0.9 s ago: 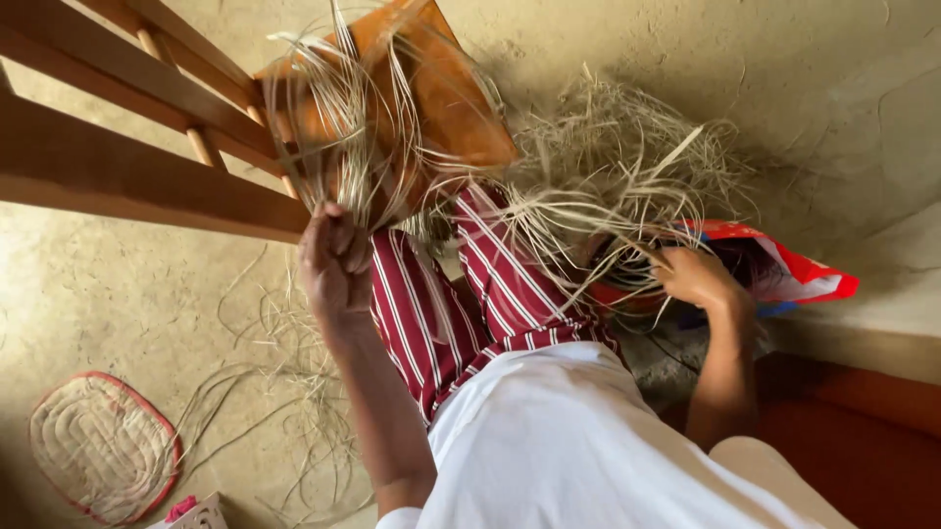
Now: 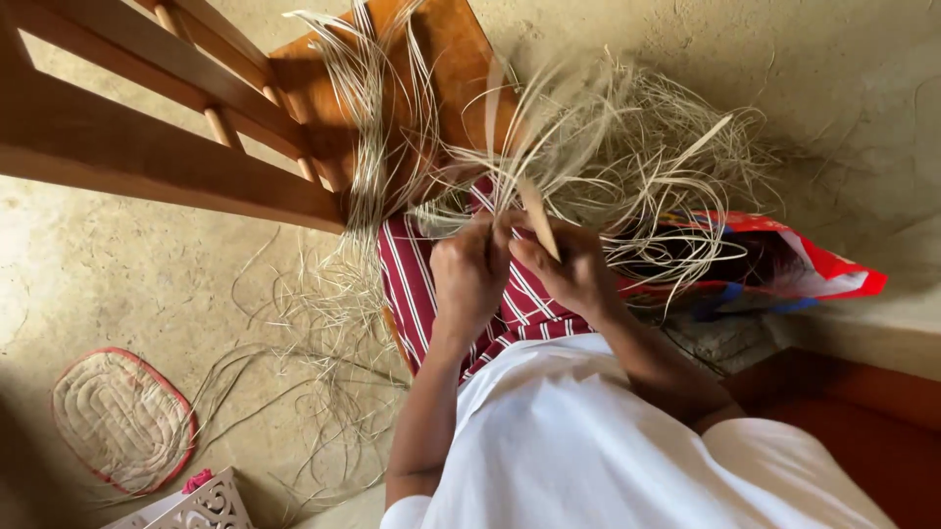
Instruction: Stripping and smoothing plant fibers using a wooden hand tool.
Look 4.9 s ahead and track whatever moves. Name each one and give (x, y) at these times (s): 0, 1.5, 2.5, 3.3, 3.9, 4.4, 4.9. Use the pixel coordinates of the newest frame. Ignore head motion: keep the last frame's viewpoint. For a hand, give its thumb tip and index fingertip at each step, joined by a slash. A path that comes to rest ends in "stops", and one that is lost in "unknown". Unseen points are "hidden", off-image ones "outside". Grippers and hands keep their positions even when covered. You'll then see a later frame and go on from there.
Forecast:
flat wooden hand tool: (538, 220) (682, 130) (485, 227) (543, 209) (575, 196) (551, 186) (563, 190)
bunch of long pale plant fibers: (507, 184) (438, 236) (455, 250) (420, 214) (449, 187) (452, 193) (445, 202)
left hand: (504, 225)/(514, 242) (190, 406)/(164, 383) (440, 292)/(465, 307) (450, 235)/(451, 225) (500, 214)/(505, 206) (506, 223)/(510, 220) (504, 224)/(505, 217)
right hand: (514, 247)/(511, 237) (663, 95)/(649, 114) (461, 215)/(459, 240) (513, 220)/(524, 249) (524, 210)/(528, 206) (517, 215)/(520, 216) (522, 209)/(522, 209)

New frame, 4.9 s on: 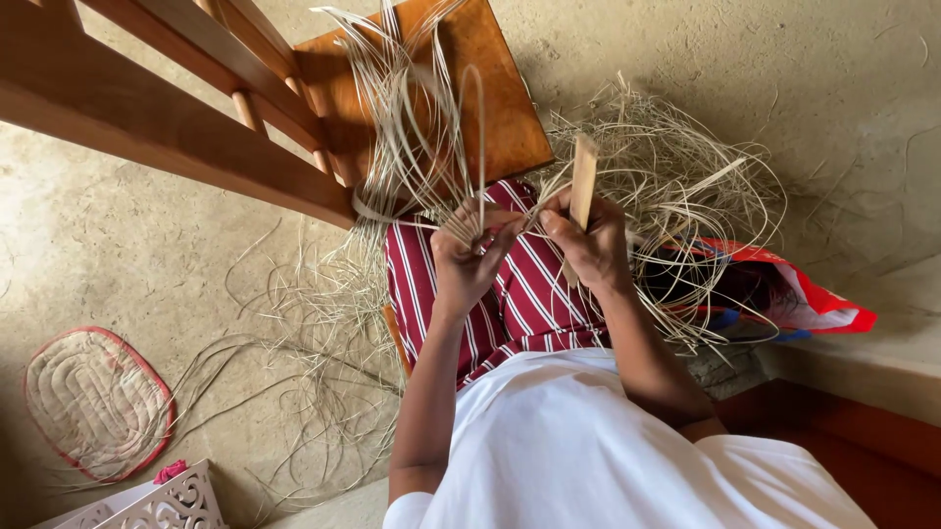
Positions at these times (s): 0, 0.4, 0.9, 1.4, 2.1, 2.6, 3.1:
flat wooden hand tool: (579, 203) (582, 204) (582, 181) (575, 165) (617, 144) (592, 141) (471, 233)
bunch of long pale plant fibers: (463, 206) (468, 204) (445, 218) (396, 246) (384, 256) (386, 259) (389, 233)
left hand: (520, 231)/(522, 225) (532, 227)/(529, 221) (498, 269)/(495, 264) (410, 268)/(418, 264) (410, 269)/(408, 266) (399, 264)/(404, 245) (443, 256)/(441, 254)
right hand: (537, 219)/(538, 219) (541, 226)/(544, 224) (563, 199)/(566, 206) (570, 184)/(577, 193) (590, 166)/(593, 173) (588, 165)/(596, 152) (474, 249)/(475, 246)

